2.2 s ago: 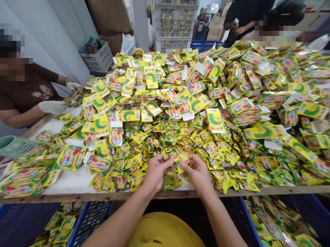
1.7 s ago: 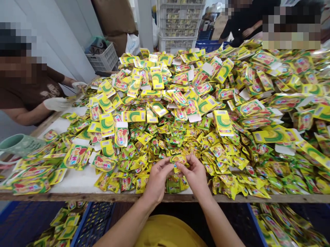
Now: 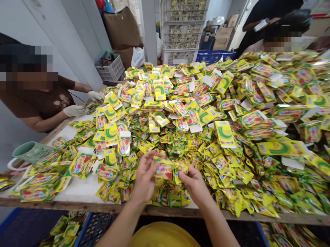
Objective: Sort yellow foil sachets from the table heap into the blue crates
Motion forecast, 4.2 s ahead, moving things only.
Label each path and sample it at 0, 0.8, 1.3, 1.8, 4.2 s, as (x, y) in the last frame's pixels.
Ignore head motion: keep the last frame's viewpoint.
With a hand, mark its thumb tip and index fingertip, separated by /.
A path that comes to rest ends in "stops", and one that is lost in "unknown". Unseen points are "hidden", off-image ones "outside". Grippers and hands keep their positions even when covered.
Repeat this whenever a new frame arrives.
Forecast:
yellow foil sachet: (180, 170) (174, 180) hidden hidden hidden
small yellow carton: (163, 169) (172, 194) (165, 191) (170, 198) hidden
left hand: (163, 165)/(160, 155) (173, 188)/(171, 183) (171, 196)/(170, 183) (168, 201)/(175, 189) (99, 201)/(99, 198)
right hand: (178, 172)/(176, 170) (182, 184)/(172, 181) (165, 191)/(164, 195) (170, 200)/(174, 196) (176, 197)/(170, 183)

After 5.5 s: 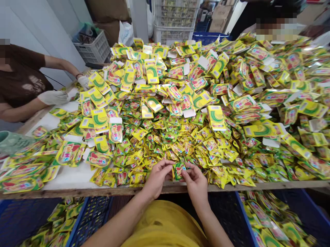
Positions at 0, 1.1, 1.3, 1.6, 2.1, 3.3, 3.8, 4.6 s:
green foil sachet: (179, 170) (188, 167) (189, 166) (187, 155) (187, 159) hidden hidden hidden
small yellow carton: hidden hidden hidden (175, 163) (178, 162) (175, 175) (174, 172) (176, 175)
small yellow carton: (146, 110) (157, 122) (159, 125) (160, 131) stops

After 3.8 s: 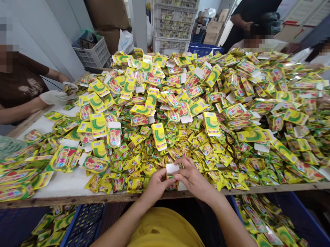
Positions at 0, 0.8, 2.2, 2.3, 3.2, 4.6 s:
small yellow carton: (172, 176) (174, 179) (51, 237) hidden hidden hidden
small yellow carton: (159, 136) (159, 136) (159, 136) (159, 136) (171, 165) (168, 180)
green foil sachet: hidden hidden hidden (185, 155) (195, 150) hidden
left hand: (178, 179)/(177, 171) (173, 172)/(174, 169) (73, 227)/(75, 222) unknown
right hand: (176, 175)/(174, 181) (178, 170)/(175, 169) (187, 161)/(185, 161) (184, 155)/(182, 155) (188, 150)/(189, 147) (172, 176)/(173, 176)

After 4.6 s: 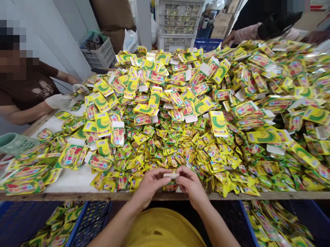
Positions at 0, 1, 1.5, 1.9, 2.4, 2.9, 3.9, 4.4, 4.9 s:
small yellow carton: (171, 181) (171, 180) (122, 185) hidden hidden hidden hidden hidden hidden
small yellow carton: (145, 109) (145, 109) (145, 109) (145, 109) (145, 109) (145, 109) (173, 174) (170, 178) (169, 179)
green foil sachet: hidden hidden (187, 136) (180, 159) (184, 160) (176, 163) (177, 161) hidden hidden
left hand: (171, 179)/(173, 172) (172, 180)/(176, 173) (124, 176)/(126, 169) unknown
right hand: (175, 178)/(176, 178) (179, 163)/(174, 164) (188, 139)/(186, 136) (184, 161)/(175, 156) (185, 162)/(184, 159) (175, 165)/(174, 159) (178, 161)/(174, 158) (175, 168)/(174, 172) (171, 174)/(169, 173)

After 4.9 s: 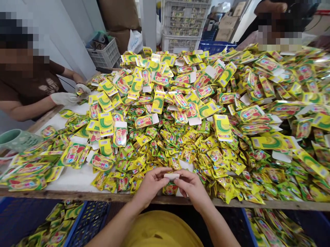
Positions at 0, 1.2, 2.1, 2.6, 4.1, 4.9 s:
small yellow carton: (146, 121) (146, 121) (146, 121) (147, 119) (168, 177) (167, 184)
green foil sachet: hidden hidden (174, 162) (185, 164) hidden hidden
left hand: (171, 179)/(174, 171) (177, 187)/(182, 175) unknown
right hand: (173, 179)/(171, 177) (167, 160)/(163, 155) (175, 166)/(174, 162) (183, 164)/(183, 160) (173, 176)/(170, 172) (169, 177)/(169, 174)

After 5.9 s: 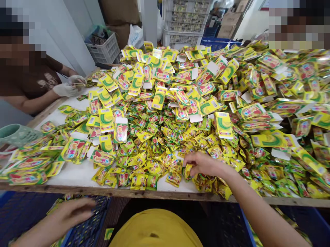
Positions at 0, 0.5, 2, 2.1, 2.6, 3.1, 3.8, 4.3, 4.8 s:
small yellow carton: hidden (178, 105) (178, 176) (181, 177) (177, 176) (171, 180) (172, 180) (168, 177) (168, 179)
yellow foil sachet: (189, 170) hidden (196, 159) (195, 161) (193, 164) (181, 167) (177, 171) hidden hidden
right hand: (191, 170)/(187, 166) (191, 179)/(185, 177) (192, 159)/(192, 156) (193, 159)/(193, 157) (191, 164)/(192, 159) (182, 170)/(181, 165) (179, 172)/(174, 172) (168, 181)/(169, 183) (171, 173)/(171, 172)

